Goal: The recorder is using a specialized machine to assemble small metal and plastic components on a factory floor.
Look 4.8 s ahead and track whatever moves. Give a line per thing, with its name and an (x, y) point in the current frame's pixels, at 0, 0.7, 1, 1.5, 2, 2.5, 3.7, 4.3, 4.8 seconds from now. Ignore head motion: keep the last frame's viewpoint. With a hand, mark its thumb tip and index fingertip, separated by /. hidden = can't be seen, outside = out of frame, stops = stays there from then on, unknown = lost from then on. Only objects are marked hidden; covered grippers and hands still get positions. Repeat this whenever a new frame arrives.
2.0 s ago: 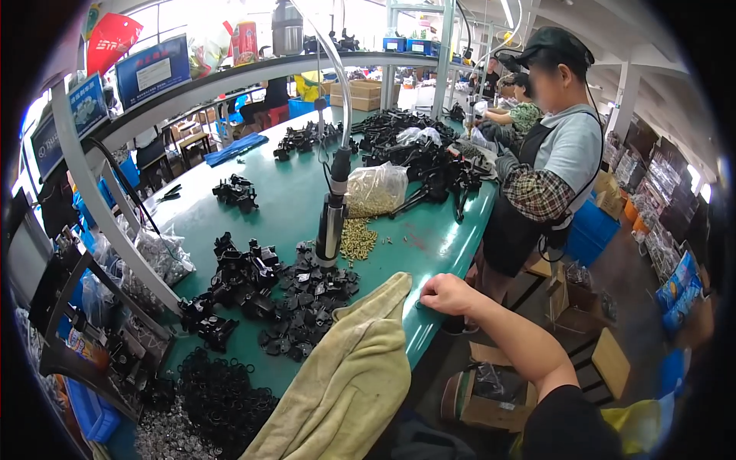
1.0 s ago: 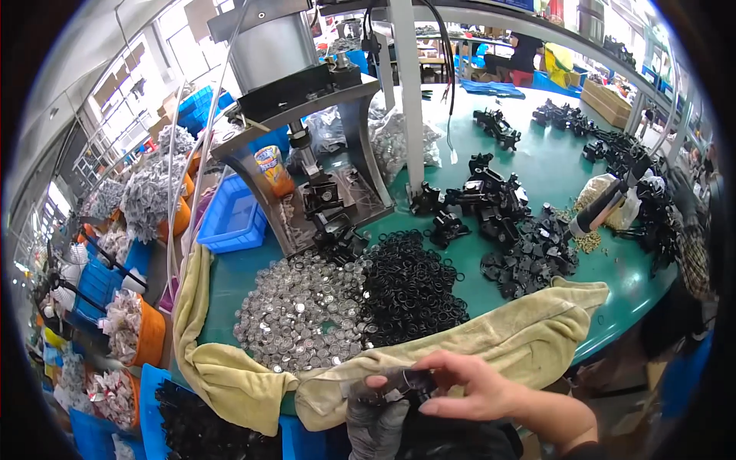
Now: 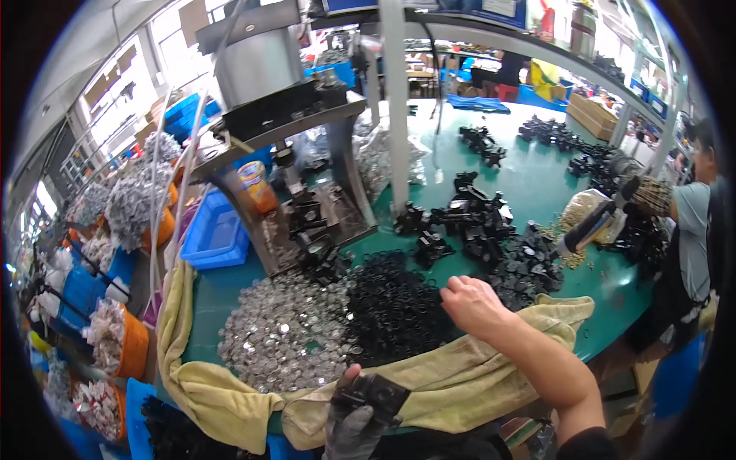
black metal housing: (375, 397) (382, 390) (377, 388) (363, 408) (355, 402) (352, 402) (344, 404) (346, 401) (306, 341)
black rubber O-ring: hidden (391, 381) (384, 389) (373, 399) (361, 394) (359, 393) hidden hidden hidden
left hand: (369, 408)/(357, 368) (396, 406)/(366, 376) (398, 405)/(365, 375) (377, 419)/(343, 397) (370, 414)/(338, 389) (369, 418)/(335, 394) (370, 416)/(337, 389) (384, 413)/(338, 390) (305, 353)/(285, 328)
right hand: (448, 304)/(453, 300) (418, 390)/(398, 379) (406, 404)/(392, 383) (376, 381)/(366, 354) (341, 350)/(343, 341) (343, 339)/(329, 333) (365, 398)/(351, 391) (367, 396)/(353, 391) (419, 307)/(421, 304)

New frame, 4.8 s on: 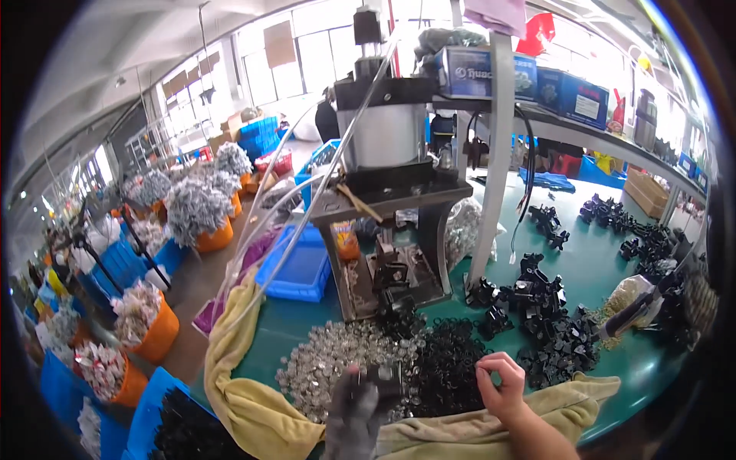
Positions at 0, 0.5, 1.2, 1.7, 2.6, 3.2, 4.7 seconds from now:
black metal housing: (379, 385) (350, 261) (380, 261) (381, 262) (383, 262) hidden hidden
left hand: (376, 395)/(362, 371) (363, 261)/(351, 246) (379, 269)/(368, 255) (381, 266)/(368, 256) (384, 266)/(372, 256) (222, 435)/(206, 418) outside
right hand: (479, 371)/(482, 369) (466, 379)/(470, 377) (472, 375)/(473, 374) (476, 374)/(476, 373) (480, 375)/(480, 374) (455, 391)/(456, 382) (478, 370)/(471, 375)

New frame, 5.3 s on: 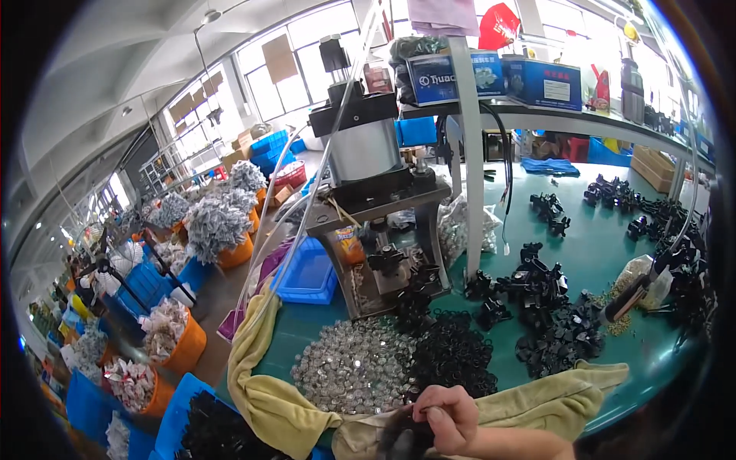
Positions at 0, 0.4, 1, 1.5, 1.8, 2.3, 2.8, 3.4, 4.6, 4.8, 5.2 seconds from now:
black metal housing: (408, 437) (373, 416) (372, 421) (371, 426) (371, 436) (373, 435) (366, 432) (365, 431) hidden hidden hidden
left hand: (409, 432)/(405, 412) (397, 439)/(353, 404) (393, 435)/(372, 407) (360, 422)/(375, 414) (387, 447)/(359, 422) (387, 449)/(359, 422) (391, 446)/(363, 420) (391, 447)/(363, 419) (357, 397)/(356, 377) (361, 395)/(361, 374) (385, 376)/(385, 352)
right hand: (433, 408)/(428, 403) (402, 417)/(391, 407) (406, 428)/(384, 413) (401, 427)/(379, 418) (413, 383)/(405, 377) (392, 398)/(399, 393) (390, 436)/(377, 424) (392, 436)/(374, 423) (369, 273)/(366, 264) (378, 283)/(373, 273) (470, 274)/(464, 256)

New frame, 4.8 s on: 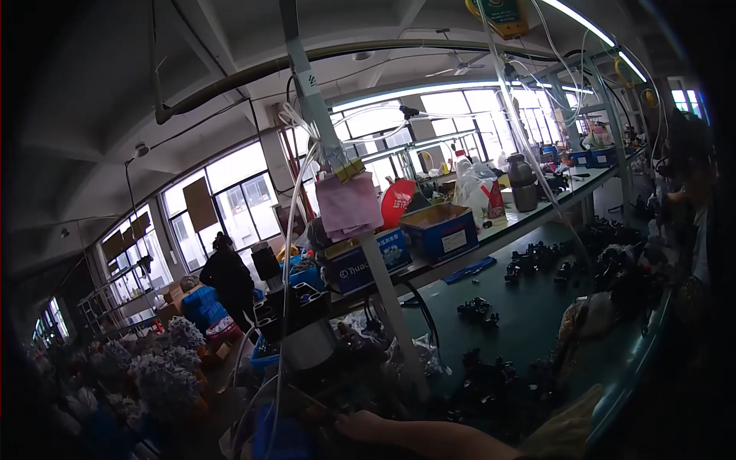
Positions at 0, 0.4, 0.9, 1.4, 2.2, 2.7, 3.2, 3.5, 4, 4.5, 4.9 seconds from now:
left hand: outside outside outside (389, 459)/(383, 439) (406, 441)/(398, 420) (410, 438)/(401, 414) (413, 430)/(402, 406) (422, 420)/(409, 397) (421, 427)/(409, 403) (425, 446)/(411, 419) outside/(408, 442)
right hand: (348, 432)/(341, 426) (425, 402)/(414, 391) (472, 384)/(472, 374) (466, 398)/(470, 393) (466, 402)/(467, 397) (466, 402)/(467, 397) (468, 387)/(471, 385) (472, 365)/(477, 365) (468, 362)/(475, 363) (472, 369)/(476, 371) (468, 395)/(470, 391)

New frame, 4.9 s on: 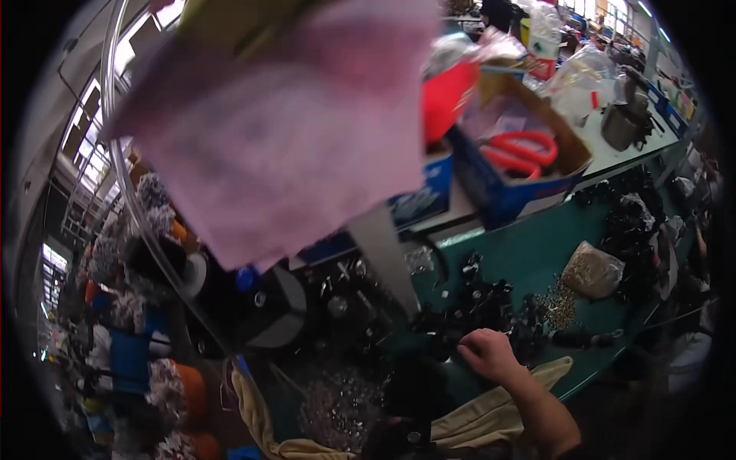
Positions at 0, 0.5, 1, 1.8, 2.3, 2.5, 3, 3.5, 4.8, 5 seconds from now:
black metal housing: (405, 436) outside (351, 459) (359, 450) (340, 459) (335, 459) (334, 455) hidden hidden hidden
small round metal-rimmed insert: (414, 436) outside (355, 459) (365, 449) (345, 458) (340, 458) (337, 456) hidden hidden hidden
left hand: (410, 454)/(395, 422) outside/(339, 454) (405, 432)/(405, 401) outside/(355, 439) outside/(343, 450) outside/(336, 449) outside/(335, 450) unknown
right hand: (459, 351)/(463, 345) (364, 369)/(360, 345) (364, 362)/(362, 355) (445, 317)/(444, 307) (378, 382)/(362, 370) (374, 379)/(364, 370) (369, 374)/(365, 364) (374, 370)/(371, 361) (479, 273)/(484, 272) (473, 292)/(478, 287)

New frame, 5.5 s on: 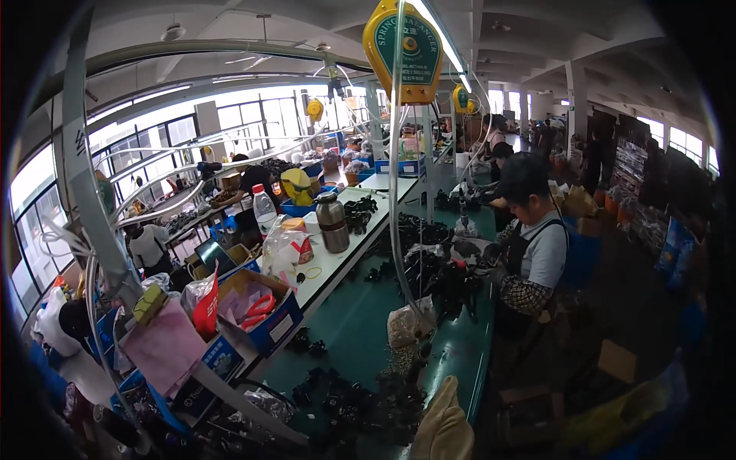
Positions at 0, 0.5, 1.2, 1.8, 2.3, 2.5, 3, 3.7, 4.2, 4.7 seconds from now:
right hand: outside outside (313, 449)/(311, 443) (301, 423)/(301, 421) (350, 455)/(347, 451) outside outside outside stops

